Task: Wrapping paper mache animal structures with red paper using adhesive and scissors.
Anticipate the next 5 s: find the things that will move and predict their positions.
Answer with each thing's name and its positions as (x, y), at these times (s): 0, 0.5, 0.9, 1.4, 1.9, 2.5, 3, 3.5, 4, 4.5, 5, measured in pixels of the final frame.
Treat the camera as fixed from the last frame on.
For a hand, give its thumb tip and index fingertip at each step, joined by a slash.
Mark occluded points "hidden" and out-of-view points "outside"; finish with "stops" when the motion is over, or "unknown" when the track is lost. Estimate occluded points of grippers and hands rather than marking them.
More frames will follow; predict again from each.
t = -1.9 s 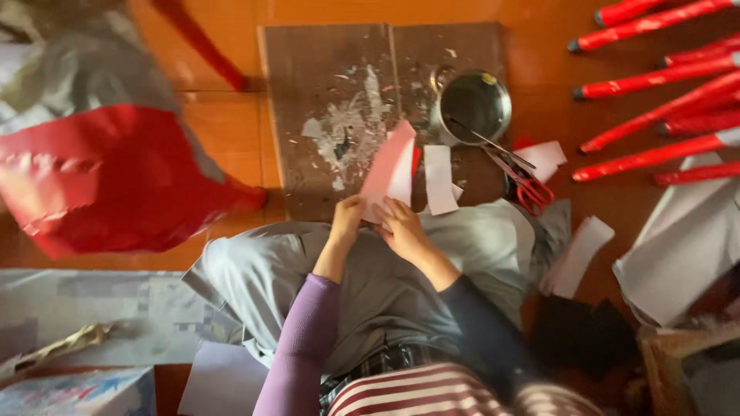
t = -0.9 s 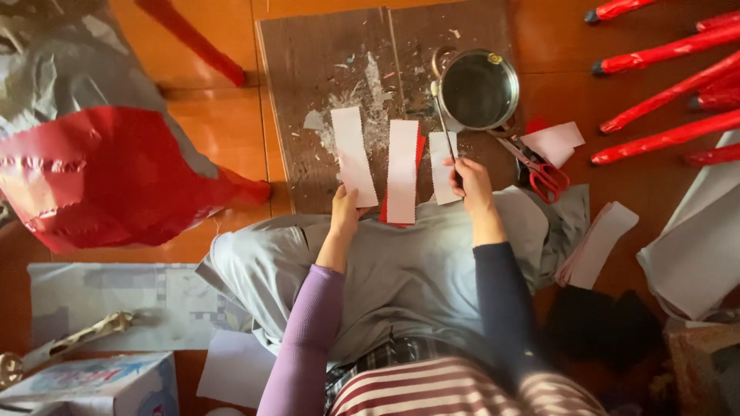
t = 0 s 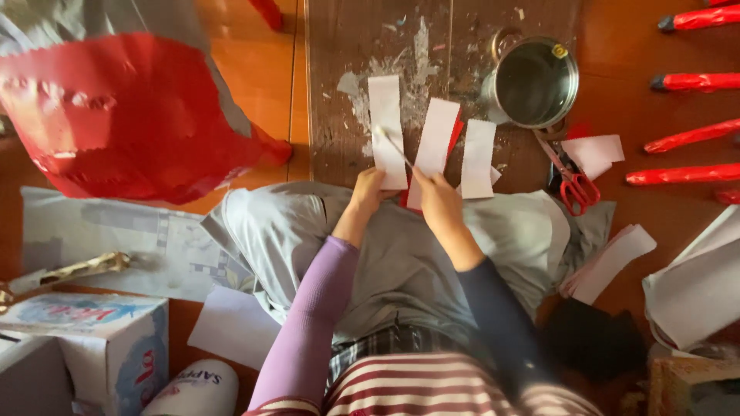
glue applicator stick: (397, 150) (417, 208) (408, 130) (409, 117) (396, 123) (474, 81) (530, 143) stops
red paper mache animal on bamboo frame: (104, 52) (104, 52) (104, 52) (104, 52) (104, 52) (104, 52) (104, 52) outside (127, 15) (13, 178) (13, 178)
red paper strip with white back: (387, 131) (391, 128) (390, 135) (387, 141) (388, 140) (385, 149) (395, 158) (420, 207) (409, 209) (369, 226) (238, 216)
left hand: (385, 168)/(395, 167) (381, 163)/(392, 160) (382, 172)/(396, 169) (381, 175)/(395, 172) (381, 176)/(396, 173) (380, 179)/(393, 177) (383, 177)/(396, 180) (288, 142)/(272, 123) (281, 148)/(260, 130) (362, 231)/(355, 212) (125, 260)/(96, 262)
right hand: (430, 184)/(418, 164) (439, 238)/(432, 220) (428, 167)/(424, 149) (421, 149)/(416, 135) (415, 154)/(412, 141) (465, 128)/(462, 118) (414, 201)/(412, 185) (434, 209)/(430, 197) (421, 205)/(414, 197) (379, 202)/(369, 194) (334, 196)/(321, 176)

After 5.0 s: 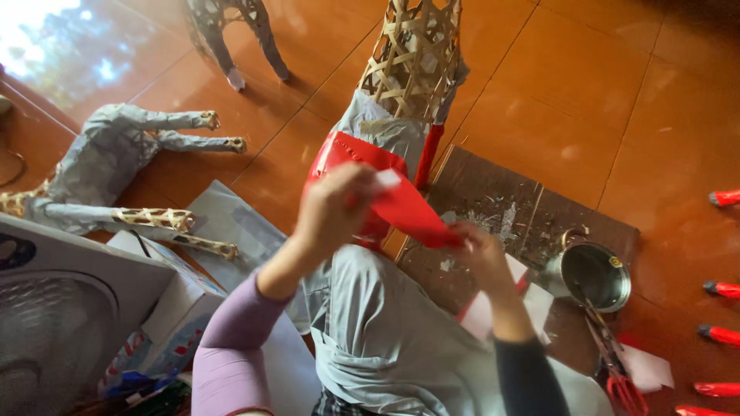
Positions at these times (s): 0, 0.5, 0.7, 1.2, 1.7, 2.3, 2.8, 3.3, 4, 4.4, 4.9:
glue applicator stick: (594, 319) (594, 319) (594, 319) (594, 319) (594, 319) (594, 319) (594, 319) (594, 319) (586, 276) (574, 273) (498, 245)
red paper mache animal on bamboo frame: (382, 136) (386, 118) (386, 117) (390, 117) (389, 113) (384, 114) (378, 125) stops
red paper strip with white back: (410, 210) (378, 132) (377, 136) (378, 136) (377, 132) (378, 134) (368, 133) stops
red paper strip with white back: hidden hidden hidden hidden hidden hidden hidden (510, 274) (484, 269) (472, 267) (470, 268)
left hand: (371, 188)/(374, 176) (321, 103)/(326, 128) (326, 107)/(332, 125) (333, 120)/(337, 133) (329, 123)/(334, 113) (324, 144)/(342, 132) (296, 124)/(305, 117) (473, 283)/(466, 277) (459, 292)/(457, 283) (454, 288)/(459, 285) (460, 291)/(464, 291)
right hand: (447, 247)/(446, 230) (429, 162)/(420, 159) (426, 167)/(418, 161) (416, 165)/(409, 167) (418, 163)/(430, 150) (398, 171)/(411, 142) (426, 209)/(441, 185) (480, 298)/(479, 285) (577, 316)/(581, 303) (556, 310)/(550, 302) (499, 283)/(494, 267)

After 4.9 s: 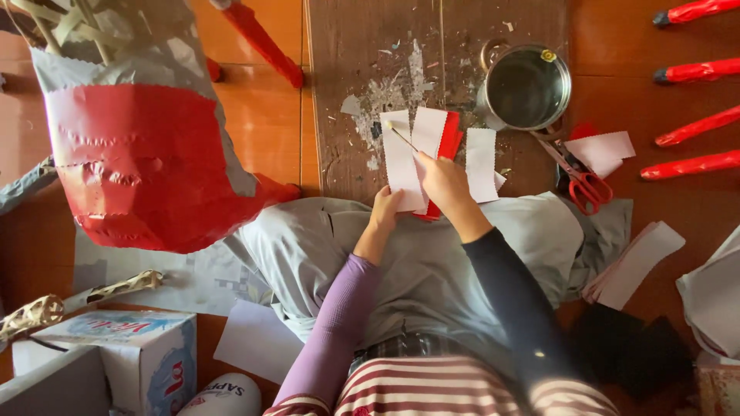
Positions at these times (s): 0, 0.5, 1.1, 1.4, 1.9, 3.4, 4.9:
glue applicator stick: (405, 139) (424, 206) (423, 230) (426, 173) (417, 139) (533, 169) (533, 169)
red paper mache animal on bamboo frame: (133, 98) (133, 98) (133, 98) (133, 98) (133, 98) (133, 98) (142, 86)
red paper strip with white back: (400, 159) (397, 149) (397, 154) (397, 156) (395, 161) (378, 184) (150, 86)
left hand: (402, 188)/(407, 183) (394, 182)/(405, 179) (394, 185)/(403, 182) (394, 185)/(405, 181) (394, 184)/(408, 182) (343, 230)/(332, 214) (75, 125)/(76, 92)
right hand: (431, 168)/(419, 151) (453, 241)/(444, 225) (451, 264)/(442, 244) (451, 216)/(444, 194) (428, 178)/(425, 158) (388, 156)/(378, 151) (230, 114)/(232, 120)

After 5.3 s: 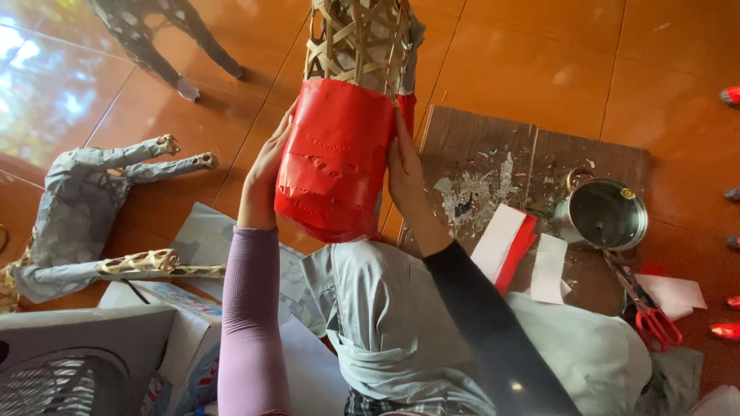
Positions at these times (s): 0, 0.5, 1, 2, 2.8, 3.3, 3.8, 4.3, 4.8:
glue applicator stick: (616, 263) (616, 263) (616, 263) (616, 263) (585, 229) (507, 225) (478, 226) (476, 296) (471, 213)
red paper mache animal on bamboo frame: (347, 102) (349, 99) (354, 103) (341, 123) stops
red paper strip with white back: hidden hidden hidden (490, 235) (462, 228) stops
left hand: (290, 117)/(305, 98) (296, 120)/(319, 117) (298, 126)/(318, 124) (469, 255)/(474, 261) (461, 257)/(464, 248) (459, 256)/(461, 248) (453, 257)/(460, 257) stops
right hand: (390, 142)/(396, 109) (392, 145)/(396, 119) (397, 144)/(397, 116) (477, 276)/(482, 262) (579, 265)/(577, 260) (527, 260)/(522, 248) (493, 255)/(487, 244) (497, 331)/(493, 316) (485, 247)/(480, 230)

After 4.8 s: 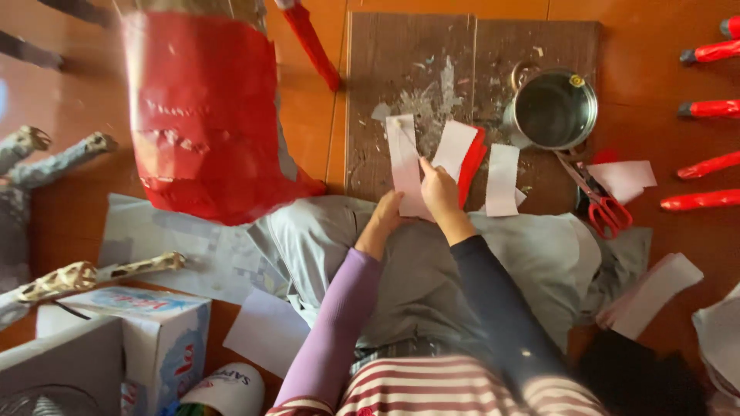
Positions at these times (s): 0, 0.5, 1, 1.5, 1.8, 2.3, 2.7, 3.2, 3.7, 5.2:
glue applicator stick: (409, 141) (412, 148) (497, 108) (560, 176) stops
red paper mache animal on bamboo frame: (202, 69) (202, 69) (202, 69) (202, 69) (202, 69) (202, 69) (183, 49) (194, 54) (169, 52) (223, 66)
red paper strip with white back: (405, 164) (396, 159) (396, 158) (418, 172) (387, 156) (193, 17) (215, 30) (219, 28) (204, 23) (194, 12)
left hand: (403, 191)/(415, 187) (395, 201)/(401, 193) (403, 202)/(401, 196) (412, 185)/(404, 177) (350, 210)/(338, 199) (60, 31)/(101, 48) (131, 52)/(150, 66) (145, 53)/(149, 49) (95, 52)/(119, 15) (417, 191)/(424, 196)
right hand: (430, 175)/(422, 158) (435, 179)/(427, 160) (480, 153)/(474, 151) (431, 164)/(428, 166) (393, 140)/(384, 135) (271, 34)/(264, 30) (271, 45)/(264, 44) (275, 46)/(266, 48) (260, 62)/(263, 22) (429, 212)/(429, 200)

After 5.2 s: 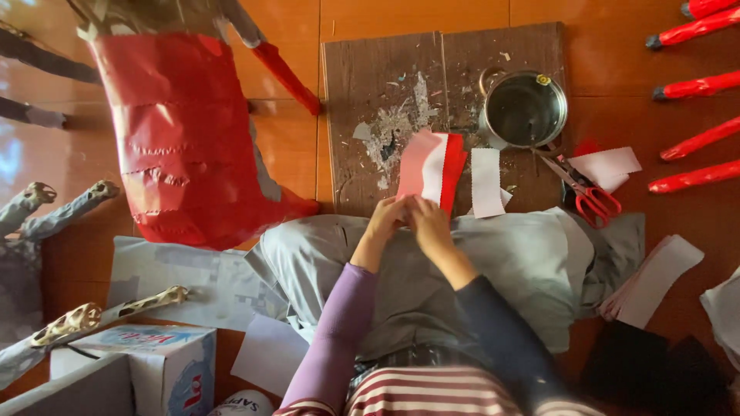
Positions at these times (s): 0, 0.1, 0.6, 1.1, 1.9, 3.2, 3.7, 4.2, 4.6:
glue applicator stick: (547, 157) (547, 157) (548, 136) (500, 131) (392, 150) (392, 148) (402, 154) (484, 119) (526, 189)
red paper strip with white back: (416, 165) (417, 169) (389, 171) (395, 171) (394, 170) (387, 176) (389, 176) (382, 174) (392, 170)
left hand: (401, 197)/(409, 200) (406, 199)/(413, 200) (403, 202)/(405, 188) (403, 200)/(404, 192) (401, 198)/(410, 194) (390, 202)/(401, 201) (388, 213)/(393, 206) (388, 216)/(389, 209) (387, 180)/(382, 169)
right hand: (411, 215)/(410, 203) (414, 222)/(411, 204) (555, 153)/(553, 152) (496, 169)/(489, 169) (412, 175)/(406, 165) (414, 182)/(404, 161) (419, 186)/(411, 168) (478, 154)/(472, 147) (428, 167)/(420, 163)

